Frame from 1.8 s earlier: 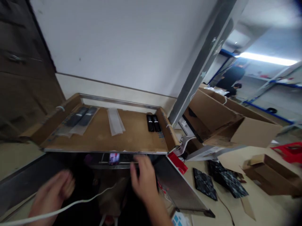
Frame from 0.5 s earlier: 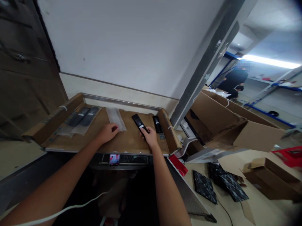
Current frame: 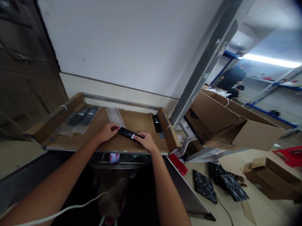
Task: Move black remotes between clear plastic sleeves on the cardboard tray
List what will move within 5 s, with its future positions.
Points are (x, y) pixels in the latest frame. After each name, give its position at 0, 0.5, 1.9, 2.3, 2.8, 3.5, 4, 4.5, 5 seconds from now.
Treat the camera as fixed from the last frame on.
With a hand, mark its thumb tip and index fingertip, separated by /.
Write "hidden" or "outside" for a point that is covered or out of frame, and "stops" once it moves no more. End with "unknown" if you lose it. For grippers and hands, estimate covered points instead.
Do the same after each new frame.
black remote with white label: (131, 135) (128, 136) (124, 130) (123, 128) (122, 125) (120, 128) (116, 126) (107, 121) (108, 122)
clear plastic sleeve: (116, 118) (116, 119) (109, 115) (111, 114) (114, 115) (117, 119) (114, 121) (107, 121) (110, 123)
left hand: (119, 129)/(119, 130) (118, 130)/(119, 129) (116, 126)/(117, 125) (117, 128)/(118, 128) (119, 131)/(120, 131) (116, 129)/(117, 129) (113, 128)/(113, 127) (114, 130)/(113, 129) (119, 134)/(119, 134)
right hand: (134, 136)/(136, 139) (132, 136)/(133, 140) (126, 131)/(128, 134) (124, 133)/(126, 132) (122, 131)/(125, 125) (119, 135)/(118, 129) (117, 135)/(120, 129) (116, 130)/(119, 127) (121, 130)/(122, 126)

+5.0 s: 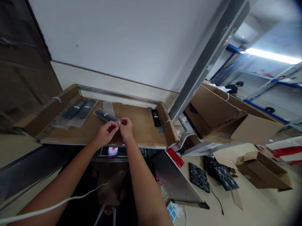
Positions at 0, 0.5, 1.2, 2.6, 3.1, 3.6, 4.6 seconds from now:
black remote with white label: (106, 116) (102, 117) (99, 116) (96, 114) (95, 114) (92, 110) (90, 111)
clear plastic sleeve: (107, 116) (104, 117) (103, 118) (101, 116) (99, 120) (91, 115) (87, 116)
left hand: (117, 128)/(117, 127) (118, 127)/(116, 126) (105, 117)/(97, 112) (103, 116)/(95, 111) (100, 114)/(97, 109) (97, 117)/(95, 112) (110, 125)/(111, 124)
right hand: (119, 124)/(120, 120) (119, 125)/(119, 121) (117, 125)/(117, 123) (119, 125)/(116, 125) (125, 121)/(123, 122) (124, 122)/(122, 123) (150, 122)/(154, 119)

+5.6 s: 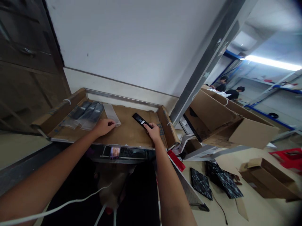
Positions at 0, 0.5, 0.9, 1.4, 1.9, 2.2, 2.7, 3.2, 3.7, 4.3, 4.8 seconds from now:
black remote with white label: (143, 122) (138, 128) (139, 127) (139, 128) (140, 126) (140, 125) (139, 124) (132, 124) (131, 124) (133, 124) (129, 126)
clear plastic sleeve: (112, 115) (120, 114) (120, 114) (120, 114) (120, 114) (119, 114) (118, 113) (117, 111) (116, 111) (118, 112) (122, 117)
left hand: (116, 124)/(116, 125) (127, 123)/(128, 125) (127, 122)/(127, 123) (127, 124)/(127, 124) (127, 123)/(128, 124) (127, 122)/(128, 123) (126, 122)/(127, 122) (123, 120)/(124, 119) (123, 119)/(124, 119) (124, 122)/(125, 121) (125, 127)/(126, 127)
right hand: (145, 124)/(148, 127) (147, 125)/(146, 127) (148, 124)/(147, 125) (148, 124)/(148, 127) (148, 123)/(147, 126) (149, 123)/(147, 125) (148, 122)/(146, 125) (135, 127)/(135, 124) (134, 129)/(134, 124) (138, 124)/(138, 126) (130, 134)/(129, 128)

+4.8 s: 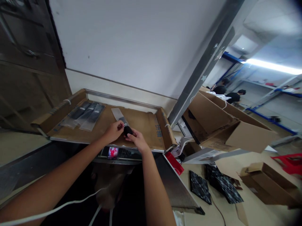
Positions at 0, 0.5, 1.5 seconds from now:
black remote with white label: (126, 127) (117, 121) (115, 122)
clear plastic sleeve: (119, 117) (117, 121) (115, 123)
left hand: (123, 128)/(123, 127) (121, 135)/(120, 136) (122, 129)/(124, 125)
right hand: (127, 134)/(127, 129) (123, 133)/(123, 133) (125, 178)/(123, 179)

